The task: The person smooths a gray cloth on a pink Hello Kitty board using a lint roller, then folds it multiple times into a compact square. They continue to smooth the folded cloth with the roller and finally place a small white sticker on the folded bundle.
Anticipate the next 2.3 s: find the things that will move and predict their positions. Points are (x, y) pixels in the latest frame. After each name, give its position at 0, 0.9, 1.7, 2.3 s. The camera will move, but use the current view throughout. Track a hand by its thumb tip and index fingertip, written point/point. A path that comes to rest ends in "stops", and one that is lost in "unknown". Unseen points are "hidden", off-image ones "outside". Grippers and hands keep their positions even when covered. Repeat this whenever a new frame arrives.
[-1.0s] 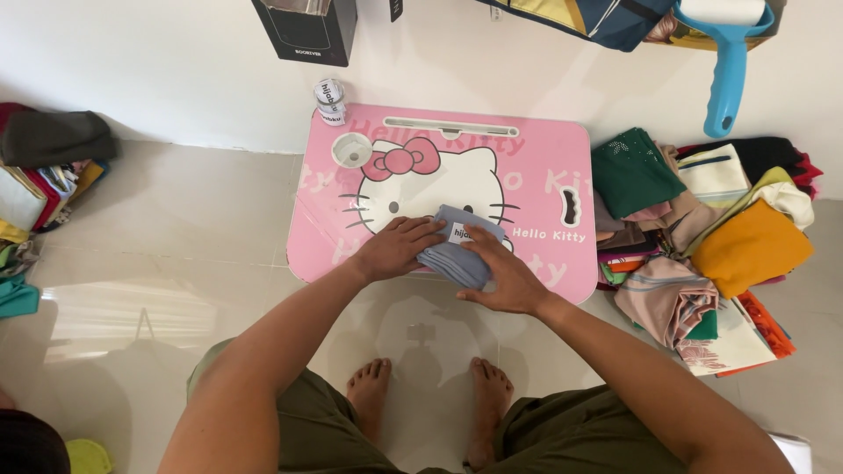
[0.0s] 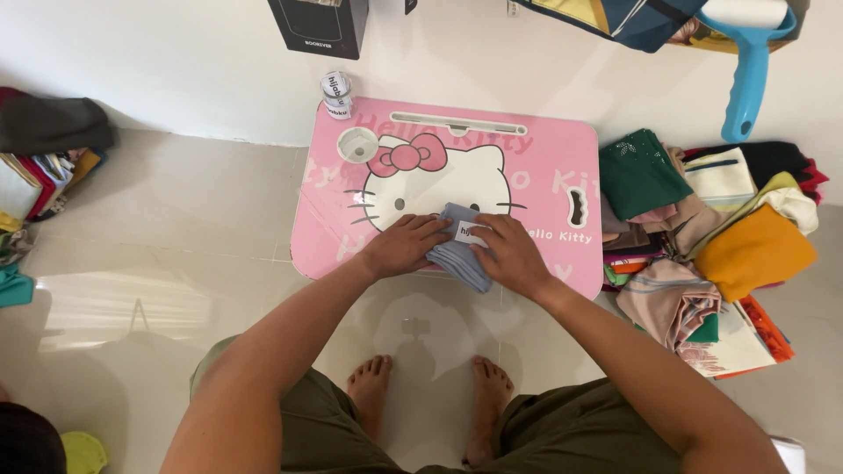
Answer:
left hand: (432, 262)/(452, 237) (435, 261)/(450, 237) (445, 247)/(439, 236) (449, 233)/(431, 238)
right hand: (472, 247)/(470, 234) (470, 277)/(455, 245) (482, 260)/(484, 209) (475, 244)/(475, 226)

